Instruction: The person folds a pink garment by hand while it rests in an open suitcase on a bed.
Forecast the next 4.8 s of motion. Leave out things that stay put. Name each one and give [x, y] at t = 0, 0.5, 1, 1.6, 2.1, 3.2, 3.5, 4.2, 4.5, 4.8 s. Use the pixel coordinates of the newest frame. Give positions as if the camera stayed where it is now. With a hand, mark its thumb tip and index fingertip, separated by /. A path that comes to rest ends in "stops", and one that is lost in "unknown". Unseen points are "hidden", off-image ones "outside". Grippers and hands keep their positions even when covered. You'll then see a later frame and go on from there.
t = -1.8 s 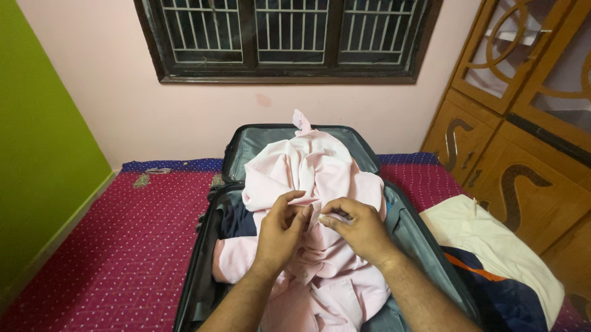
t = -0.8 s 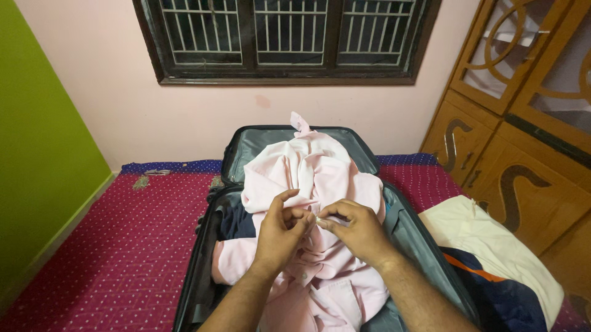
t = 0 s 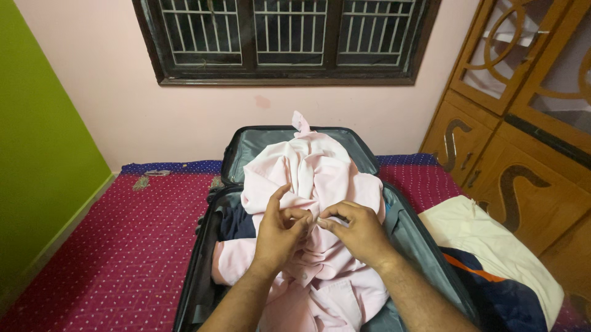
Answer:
left hand: [308, 219]/[291, 187] [312, 225]/[293, 194] [311, 226]/[289, 198] [308, 223]/[296, 200] [307, 222]/[296, 203] [311, 226]/[303, 205] [303, 219]/[304, 206] [288, 202]/[273, 192] [277, 208]/[258, 178] [293, 215]/[266, 171]
right hand: [321, 224]/[321, 219] [320, 228]/[316, 213] [319, 230]/[311, 220] [321, 228]/[319, 222] [321, 227]/[318, 221] [320, 224]/[324, 218] [322, 226]/[317, 218] [347, 209]/[344, 203] [336, 219]/[334, 207] [339, 216]/[333, 205]

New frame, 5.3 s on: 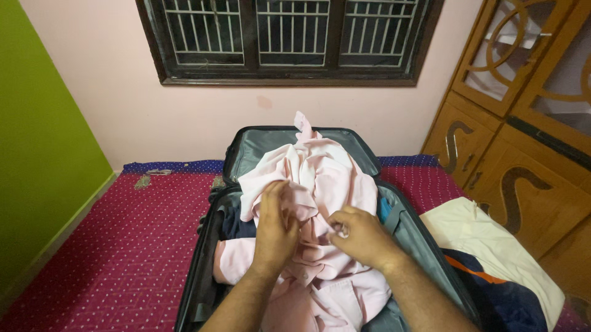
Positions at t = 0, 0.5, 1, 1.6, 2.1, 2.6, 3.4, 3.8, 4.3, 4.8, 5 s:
left hand: [290, 216]/[283, 181] [294, 217]/[289, 194] [279, 212]/[266, 182] [270, 210]/[260, 189] [252, 194]/[235, 178] [247, 190]/[241, 182] [253, 187]/[244, 181] [297, 216]/[299, 193] [312, 221]/[312, 206] [315, 225]/[313, 198] [314, 225]/[311, 195]
right hand: [328, 236]/[330, 222] [335, 225]/[329, 213] [336, 235]/[336, 224] [327, 224]/[327, 214] [330, 212]/[328, 207] [336, 204]/[338, 199] [329, 215]/[331, 210] [326, 218]/[327, 214] [324, 222]/[320, 215] stops

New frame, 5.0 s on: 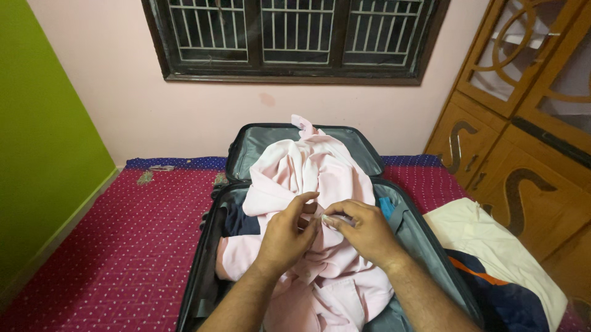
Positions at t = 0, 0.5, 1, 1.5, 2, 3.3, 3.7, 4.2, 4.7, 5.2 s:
left hand: [317, 223]/[314, 194] [316, 221]/[313, 189] [315, 220]/[310, 186] [315, 216]/[307, 185] [312, 224]/[283, 173] [311, 217]/[292, 192] [312, 221]/[300, 195] [311, 217]/[306, 199] [316, 218]/[322, 218] [316, 216]/[319, 215]
right hand: [326, 221]/[325, 214] [326, 220]/[326, 211] [326, 220]/[326, 207] [325, 220]/[324, 205] [326, 228]/[304, 212] [327, 222]/[327, 217] [325, 220]/[328, 215] [328, 223]/[327, 214] [327, 218]/[333, 216] [327, 219]/[325, 211]

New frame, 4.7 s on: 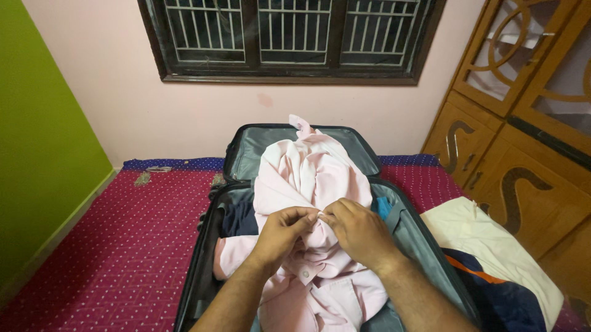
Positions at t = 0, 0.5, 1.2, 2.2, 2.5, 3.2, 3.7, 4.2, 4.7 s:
left hand: [314, 218]/[320, 218] [314, 216]/[317, 215] [310, 214]/[314, 219] [311, 216]/[315, 205] [314, 218]/[317, 207] [315, 218]/[314, 199] [314, 221]/[301, 186] [311, 220]/[296, 190] [311, 218]/[300, 197]
right hand: [325, 217]/[331, 215] [325, 219]/[323, 211] [321, 221]/[323, 215] [322, 221]/[322, 215] [322, 219]/[325, 211] [322, 217]/[326, 208] [322, 226]/[310, 212] [323, 221]/[328, 218] [324, 224]/[321, 218]

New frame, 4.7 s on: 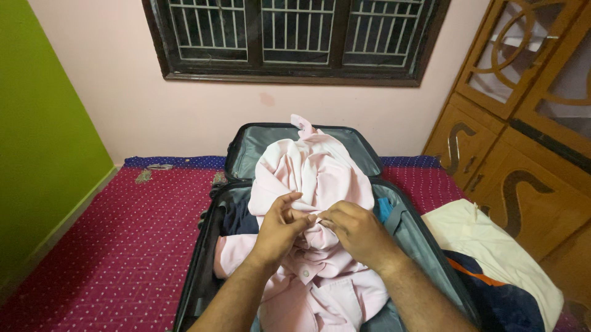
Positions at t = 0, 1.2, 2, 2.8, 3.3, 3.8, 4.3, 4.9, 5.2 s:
loose pale pink button-up shirt: [316, 213] [319, 217] [320, 217] [328, 214] [319, 217] [318, 217] [317, 217] [311, 214] [312, 215]
left hand: [313, 219]/[302, 198] [298, 204]/[294, 212] [299, 205]/[290, 176] [324, 228]/[323, 221] [294, 224]/[290, 195] [288, 205]/[285, 191] [296, 223]/[283, 188] [269, 203]/[270, 195] [288, 207]/[287, 180]
right hand: [325, 224]/[322, 218] [352, 210]/[342, 196] [342, 218]/[340, 208] [348, 202]/[345, 194] [345, 207]/[349, 174] [355, 198]/[359, 184] [348, 220]/[342, 174] [337, 235]/[323, 223] [334, 235]/[326, 224]

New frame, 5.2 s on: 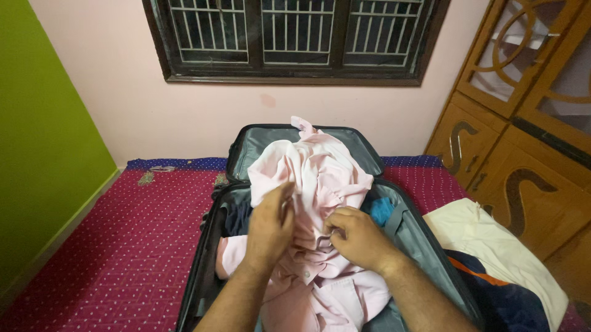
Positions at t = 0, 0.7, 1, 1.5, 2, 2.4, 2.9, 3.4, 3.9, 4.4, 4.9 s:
loose pale pink button-up shirt: [313, 215] [317, 214] [319, 217] [310, 219] [310, 215] [309, 201] [324, 201] [342, 148] [342, 136] [345, 173] [318, 128]
left hand: [289, 207]/[288, 181] [309, 235]/[302, 203] [305, 238]/[309, 211] [279, 300]/[280, 295] [269, 301]/[280, 294] [256, 221]/[260, 222] [289, 236]/[271, 179] [254, 115]/[262, 98] outside [254, 95]/[247, 60] outside
right hand: [336, 234]/[328, 224] [326, 252]/[332, 242] [341, 292]/[344, 281] [361, 317]/[340, 301] [349, 261]/[345, 252] [368, 233]/[362, 225] [391, 219]/[387, 197] [441, 111]/[435, 105] [434, 75]/[431, 70] [425, 79]/[420, 88] [422, 125]/[417, 120]

